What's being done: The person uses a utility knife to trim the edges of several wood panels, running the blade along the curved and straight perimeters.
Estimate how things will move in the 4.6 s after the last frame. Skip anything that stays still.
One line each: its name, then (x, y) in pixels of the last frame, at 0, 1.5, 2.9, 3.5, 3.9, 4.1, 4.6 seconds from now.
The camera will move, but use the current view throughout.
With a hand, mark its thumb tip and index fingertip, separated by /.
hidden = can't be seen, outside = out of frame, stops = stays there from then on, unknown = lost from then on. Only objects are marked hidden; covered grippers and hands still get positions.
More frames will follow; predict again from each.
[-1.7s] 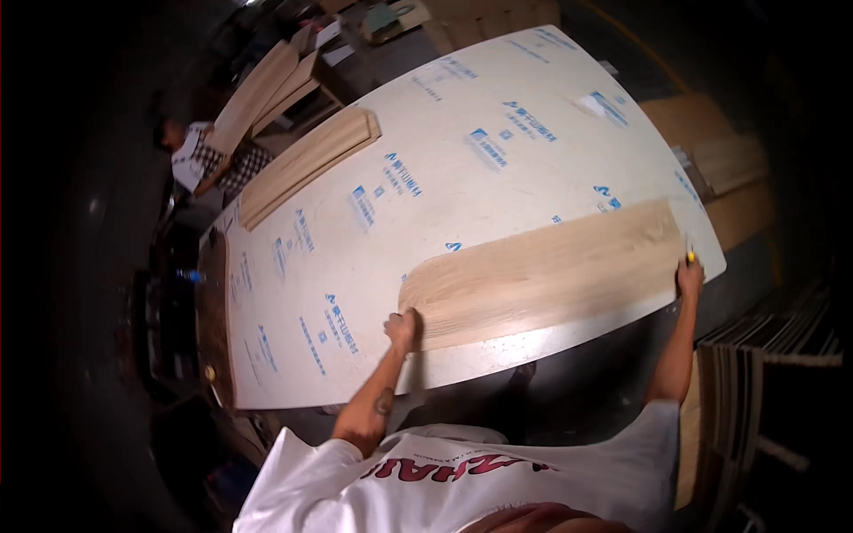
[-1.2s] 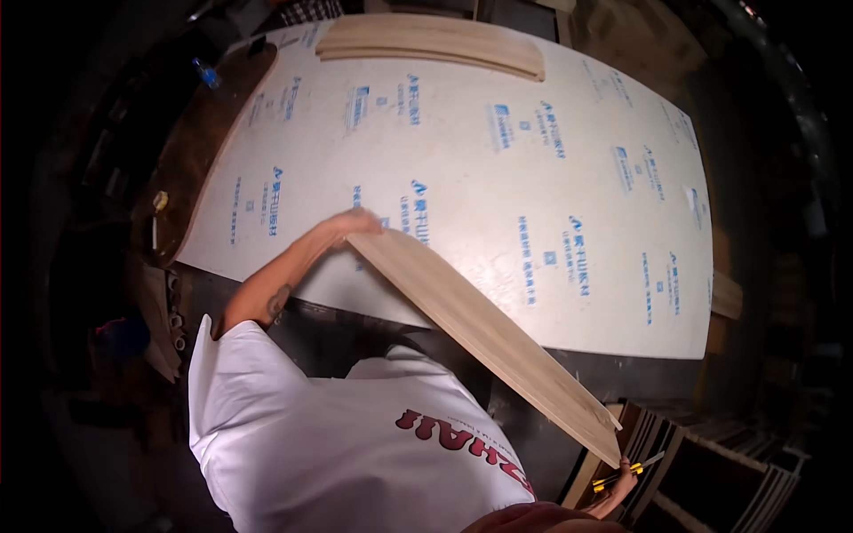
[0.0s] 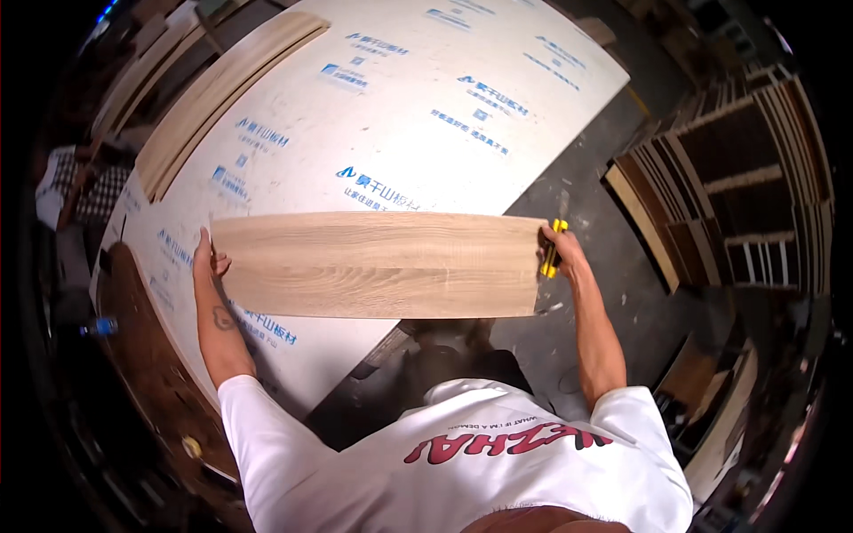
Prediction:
light wood panel with rounded corner: (377, 264) hidden (346, 264) (346, 246) (333, 286) (316, 317) (309, 337)
yellow and black utility knife: (556, 237) (513, 332) (500, 329) (504, 297) (499, 379) (494, 430) (477, 445)
right hand: (534, 221)/(534, 231) (513, 338)/(514, 336) (486, 322)/(494, 309) (494, 290)/(497, 281) (488, 375)/(506, 355) (482, 424)/(499, 401) (463, 436)/(463, 439)

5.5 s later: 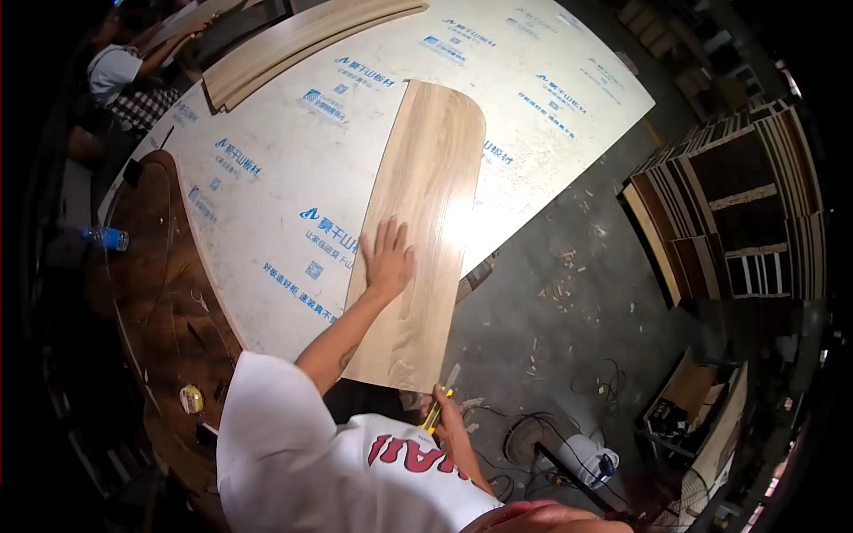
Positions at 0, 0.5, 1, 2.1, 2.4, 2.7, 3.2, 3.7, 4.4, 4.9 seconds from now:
light wood panel with rounded corner: (421, 227) (408, 240) (393, 268) (388, 289) (373, 288) (372, 295) (388, 304) (394, 260) (403, 229) (411, 197)
yellow and black utility knife: (441, 401) (449, 405) (420, 407) (429, 408) (434, 398) (436, 382) (448, 328) (458, 254) (472, 175) (484, 134)
left hand: (409, 249)/(399, 224) (404, 238)/(386, 211) (399, 235)/(385, 202) (401, 224)/(383, 200) (393, 202)/(382, 186) (391, 212)/(384, 198) (397, 239)/(381, 212) (399, 248)/(381, 219) (388, 264)/(377, 233) (388, 274)/(374, 245)
right hand: (438, 384)/(426, 398) (441, 407)/(447, 396) (415, 423)/(428, 410) (425, 420)/(435, 409) (432, 412)/(438, 400) (435, 397)/(441, 385) (446, 345)/(453, 330) (460, 267)/(469, 253) (477, 183)/(483, 176) (484, 142)/(488, 132)

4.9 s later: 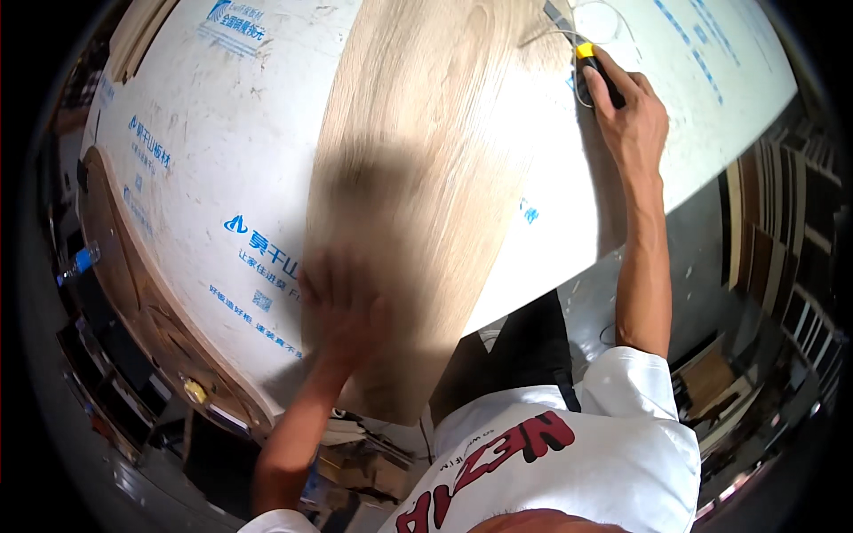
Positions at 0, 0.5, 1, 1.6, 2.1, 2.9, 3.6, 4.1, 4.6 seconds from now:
light wood panel with rounded corner: (426, 153) (433, 137) (462, 148) (432, 173) (487, 262) (529, 259) (514, 284) (444, 312) (420, 322)
yellow and black utility knife: (586, 55) outside outside outside (694, 128) (636, 293) hidden hidden (376, 417)
left hand: (377, 297)/(355, 255) (376, 318)/(352, 277) (389, 328)/(368, 298) (384, 319)/(361, 281) (434, 321)/(432, 272) (445, 291)/(464, 252) (459, 289)/(474, 246) (485, 293)/(494, 238) (498, 295)/(509, 253)
right hand: (585, 74)/(596, 52) (576, 5)/outside outside outside (673, 139)/(685, 149) (644, 294)/(646, 275) (666, 273)/(676, 263) (563, 337)/(571, 333) (340, 416)/(332, 412)

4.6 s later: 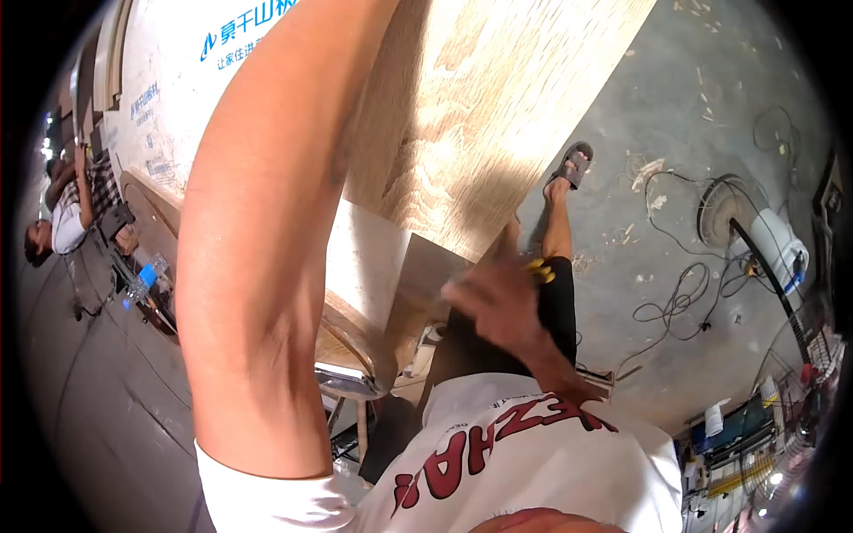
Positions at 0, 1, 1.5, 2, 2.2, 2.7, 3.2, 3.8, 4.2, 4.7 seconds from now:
light wood panel with rounded corner: (500, 33) outside outside outside outside outside outside outside outside outside
yellow and black utility knife: (537, 270) (653, 186) (721, 127) (695, 32) (683, 6) (636, 120) (552, 254) (649, 312) (723, 67) hidden

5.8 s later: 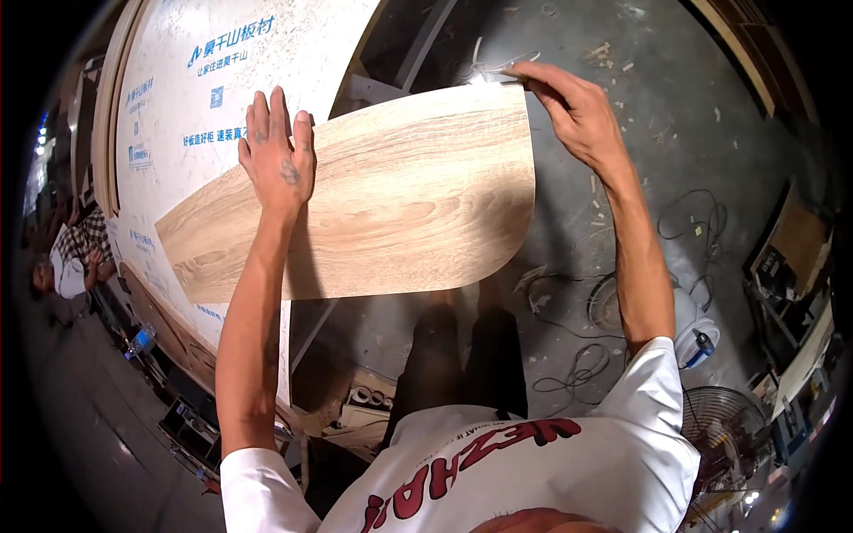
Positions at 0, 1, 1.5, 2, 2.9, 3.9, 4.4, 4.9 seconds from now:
light wood panel with rounded corner: (360, 200) (364, 194) (365, 195) (370, 194) (356, 204) (365, 205) (355, 204) (320, 212)
yellow and black utility knife: hidden (588, 266) hidden hidden (636, 136) (594, 282) (546, 326) (477, 399)
left hand: (309, 115)/(279, 90) (312, 107)/(282, 82) (323, 102)/(291, 71) (329, 101)/(297, 71) (319, 111)/(284, 81) (318, 107)/(286, 78) (322, 106)/(290, 77) (475, 275)/(508, 242)
right hand: (537, 89)/(515, 67) (541, 239)/(515, 225) (533, 256)/(523, 233) (530, 264)/(523, 239) (555, 104)/(532, 79) (550, 248)/(515, 232) (510, 276)/(492, 253) (501, 387)/(519, 373)

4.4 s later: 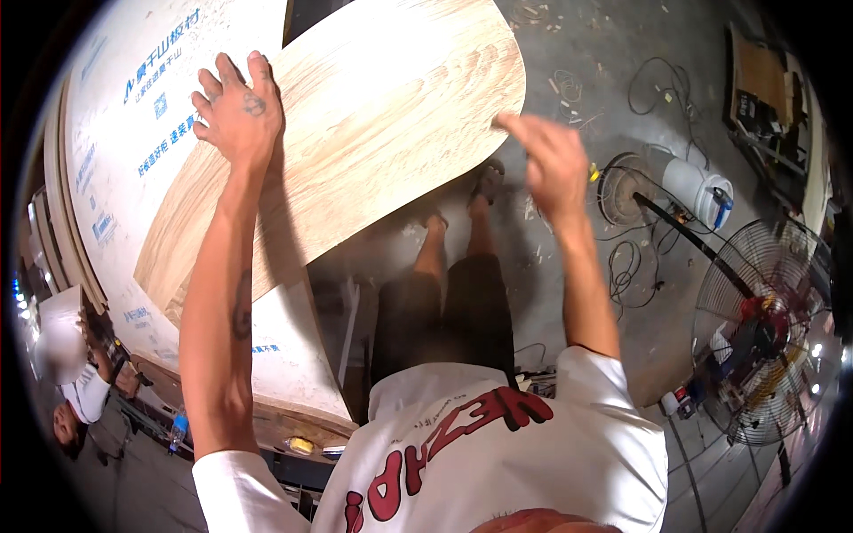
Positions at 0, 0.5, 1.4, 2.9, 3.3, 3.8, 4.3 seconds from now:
light wood panel with rounded corner: (333, 147) (297, 156) (276, 174) (284, 183) (283, 182) (274, 172) (256, 209)
yellow and black utility knife: (590, 172) (547, 317) (634, 172) outside outside (524, 9) outside
left hand: (266, 56)/(225, 53) (490, 160)/(509, 104) (459, 170)/(470, 111) (236, 128)/(199, 165) (236, 127)/(197, 164) (230, 118)/(200, 161) (293, 114)/(236, 134)
right hand: (528, 141)/(499, 118) (567, 291)/(578, 270) (624, 139)/(610, 137) outside outside (539, 13)/(526, 9) (442, 10)/(441, 3)

